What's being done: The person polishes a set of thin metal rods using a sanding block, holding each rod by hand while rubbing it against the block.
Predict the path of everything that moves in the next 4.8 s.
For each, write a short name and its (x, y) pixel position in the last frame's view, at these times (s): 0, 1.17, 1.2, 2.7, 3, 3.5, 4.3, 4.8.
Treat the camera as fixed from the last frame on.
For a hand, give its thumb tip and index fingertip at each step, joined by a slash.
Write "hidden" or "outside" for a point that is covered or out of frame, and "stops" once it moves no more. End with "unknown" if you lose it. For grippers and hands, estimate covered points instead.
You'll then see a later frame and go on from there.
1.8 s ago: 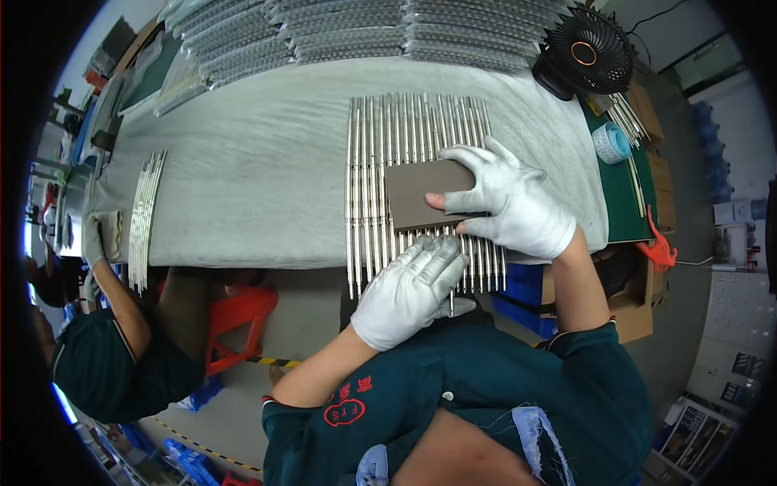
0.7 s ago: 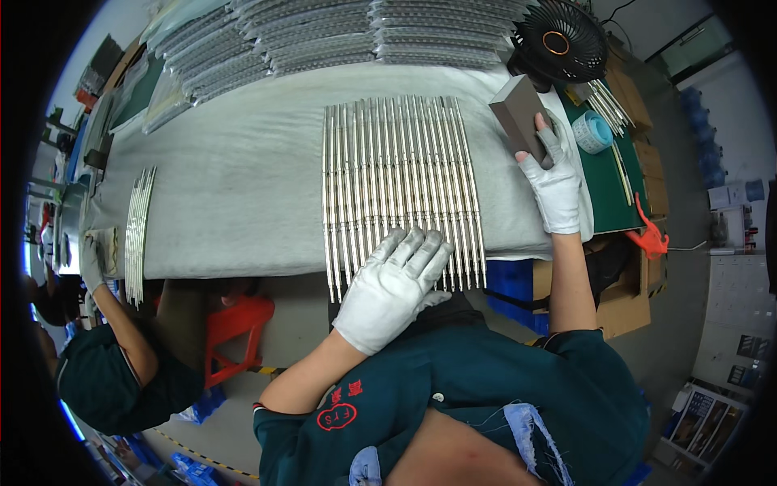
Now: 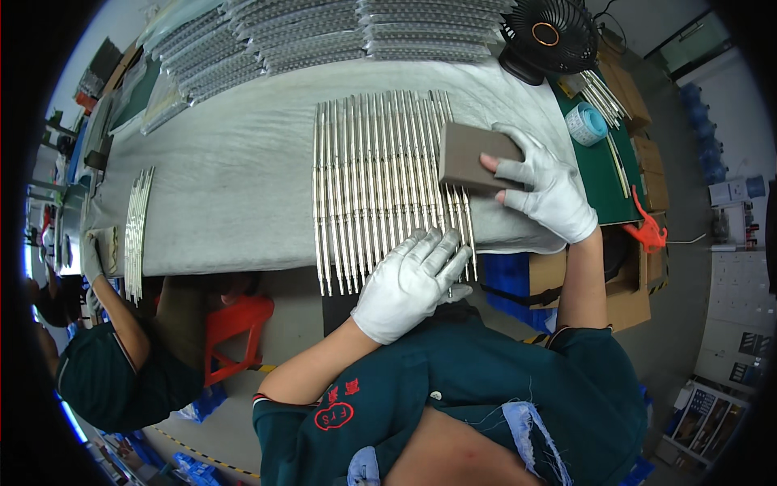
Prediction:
brown sanding block: (481, 158) (473, 138) (463, 143) (510, 117) (493, 130) (467, 164) (477, 169) (468, 192)
right hand: (497, 194)/(485, 152) (492, 180)/(472, 143) (478, 182)/(456, 146) (507, 155)/(517, 111) (502, 169)/(501, 123) (486, 197)/(461, 169) (498, 205)/(475, 175) (499, 224)/(475, 194)

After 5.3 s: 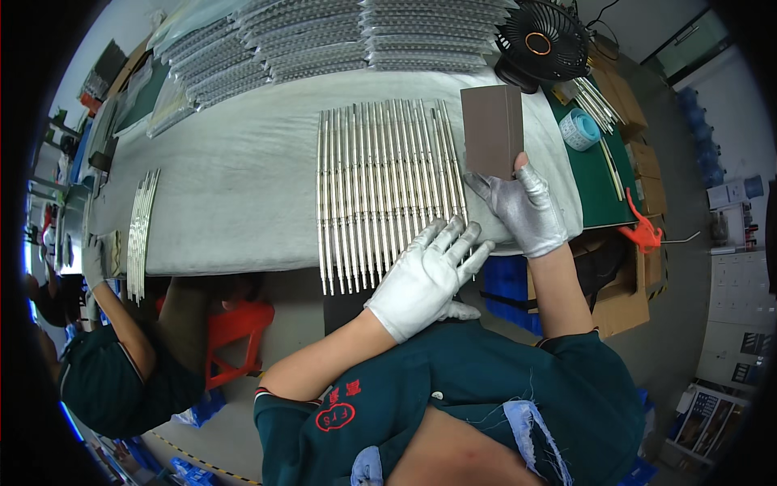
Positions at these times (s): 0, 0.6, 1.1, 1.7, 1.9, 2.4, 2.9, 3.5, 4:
brown sanding block: (493, 131) (528, 136) (429, 191) (402, 193) (395, 190) (480, 175) (436, 176) (386, 192) (357, 193)
set of thin metal rods: (391, 192) (392, 190) (394, 192) (390, 193) (395, 189) (399, 189) (392, 192) (374, 193) hidden
left hand: (476, 311)/(484, 237) (410, 241)/(409, 199) (315, 206)/(314, 180) (322, 205)/(320, 182) (325, 202)/(321, 180) (331, 199)/(324, 179) (374, 191)/(369, 155) (269, 163)/(296, 137) unknown
right hand: (527, 153)/(489, 133) (533, 168)/(535, 127) (452, 222)/(424, 202) (437, 220)/(404, 203) (422, 220)/(390, 202) (504, 216)/(481, 182) (457, 211)/(433, 182) (419, 223)/(384, 203) (395, 223)/(362, 204)

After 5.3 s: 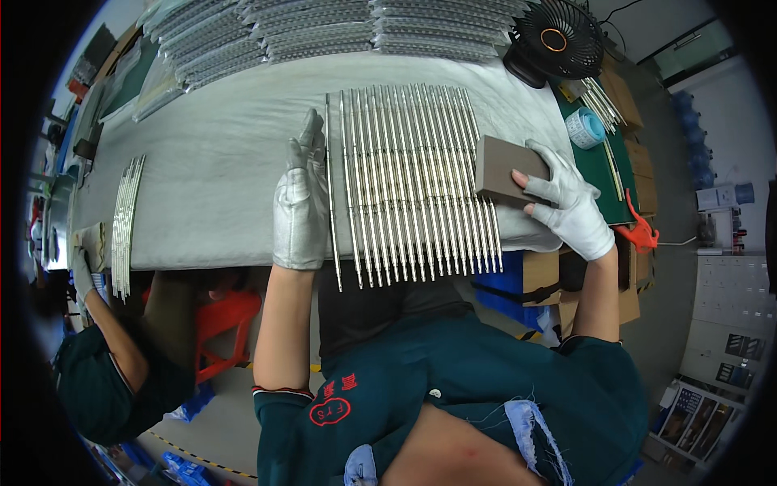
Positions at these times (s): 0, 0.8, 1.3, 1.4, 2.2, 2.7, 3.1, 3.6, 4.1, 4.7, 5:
brown sanding block: (512, 171) (394, 180) (397, 180) (448, 183) (521, 64) (510, 63) (510, 67) (503, 65) (522, 63) (580, 66) (586, 68)
left hand: (322, 146)/(331, 114) (299, 147)/(334, 112) (297, 142)/(333, 113) (290, 149)/(328, 117) (222, 385)/(313, 397) outside (352, 278)/(355, 243) (438, 126)/(437, 83) (420, 124)/(420, 81) (433, 121)/(432, 71) (487, 134)/(490, 89)
right hand: (528, 210)/(513, 176) (432, 209)/(398, 191) (436, 211)/(403, 191) (478, 218)/(451, 194) (499, 99)/(535, 64) (493, 101)/(530, 64) (492, 104)/(526, 67) (491, 107)/(527, 62) (506, 106)/(549, 67) (542, 100)/(597, 80) (543, 101)/(600, 83)

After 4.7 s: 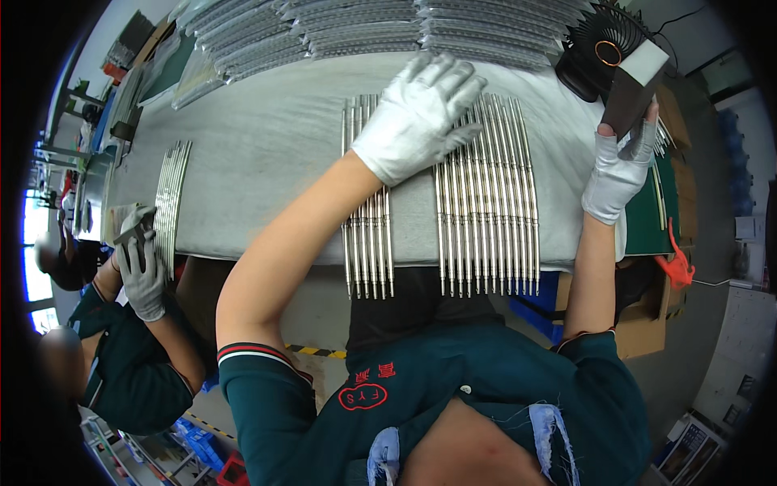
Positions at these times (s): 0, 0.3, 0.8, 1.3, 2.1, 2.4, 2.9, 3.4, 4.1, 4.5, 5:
brown sanding block: (634, 89) (639, 91) (627, 87) (634, 90) (622, 89) (608, 85) (607, 83) (565, 84) (577, 142) stops
set of thin metal rods: (443, 194) (457, 193) (437, 195) (433, 192) (415, 193) stops
left hand: (480, 131)/(481, 79) (534, 149)/(540, 101) (504, 149)/(513, 101) (496, 145)/(506, 96) (532, 166)/(547, 120) (541, 168)/(554, 122) (544, 156)/(554, 103) (366, 188)/(336, 139) (483, 314)/(488, 245) (505, 311)/(525, 261) (492, 311)/(515, 267)
right hand: (593, 119)/(649, 103) (594, 120)/(652, 106) (583, 123)/(644, 102) (589, 120)/(648, 104) (575, 121)/(639, 100) (566, 121)/(629, 94) (567, 119)/(629, 92) (557, 123)/(598, 83) (423, 136)/(418, 78) (460, 133)/(451, 83) (445, 135)/(432, 85)

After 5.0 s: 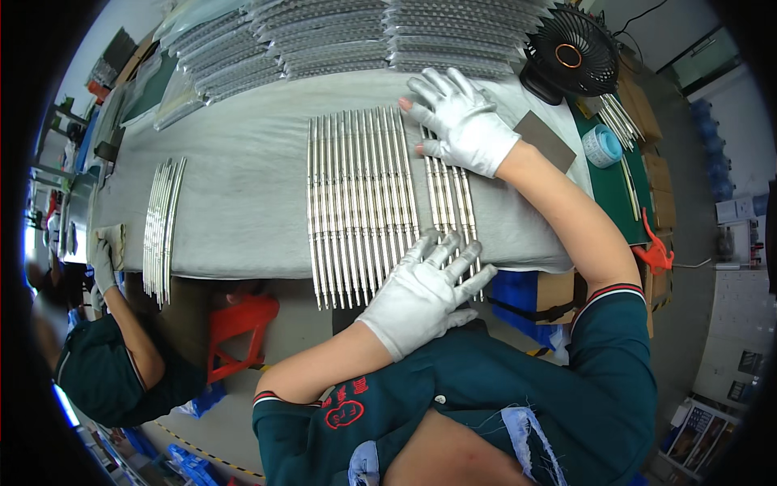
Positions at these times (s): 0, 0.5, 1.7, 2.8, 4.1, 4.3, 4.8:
brown sanding block: (545, 143) (545, 143) (545, 143) (545, 143) (609, 70) (604, 57) (605, 74)
set of thin metal rods: (391, 204) (392, 204) (407, 200) (399, 200) (433, 197) (436, 196) (420, 199)
left hand: (473, 315)/(492, 269) (423, 312)/(413, 241) (439, 320)/(447, 253) (406, 313)/(412, 257) (440, 272)/(423, 187) (458, 270)/(446, 183) (405, 268)/(386, 190)
right hand: (417, 147)/(404, 100) (354, 149)/(344, 97) (407, 140)/(395, 90) (314, 153)/(298, 118) (584, 109)/(627, 68) (570, 81)/(629, 62) (582, 89)/(636, 81)

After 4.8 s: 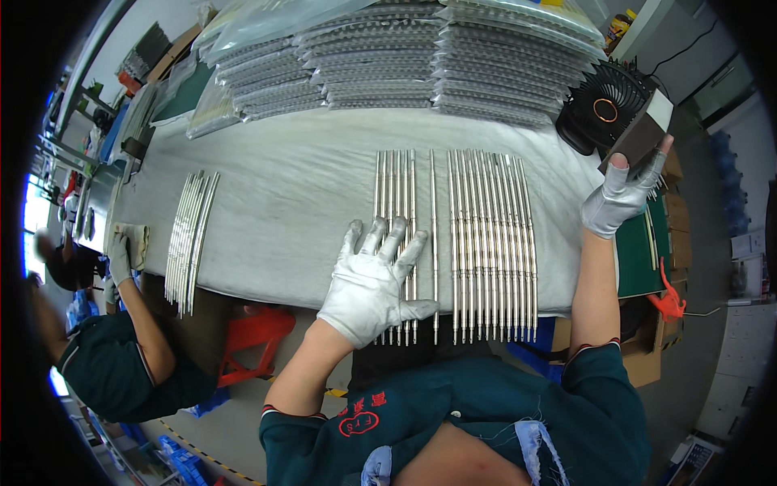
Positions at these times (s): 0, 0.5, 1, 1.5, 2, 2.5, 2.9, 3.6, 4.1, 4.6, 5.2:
brown sanding block: (639, 134) (650, 140) (640, 135) (649, 140) (658, 146) (652, 141) (650, 138) (640, 134) (589, 158) (601, 230) (601, 230)
set of thin metal rods: (453, 243) (458, 242) (457, 243) (439, 239) (445, 240) (425, 241) (419, 241) (431, 241) (446, 244) (454, 246) (421, 241)
left hand: (433, 308)/(420, 232) (434, 312)/(430, 236) (507, 329)/(518, 257) (465, 326)/(475, 255) (483, 328)/(494, 258) (538, 324)/(552, 256) (474, 299)/(480, 225) (399, 235)/(379, 171) (453, 227)/(436, 174) (476, 229)/(472, 176) (400, 225)/(395, 182)
right hand: (617, 149)/(666, 137) (626, 149)/(674, 142) (610, 151)/(663, 133) (638, 153)/(664, 138) (643, 160)/(673, 145) (627, 167)/(668, 140) (632, 159)/(669, 138) (618, 155)/(660, 132) (573, 181)/(625, 140) (510, 245)/(523, 184) (408, 240)/(401, 188)

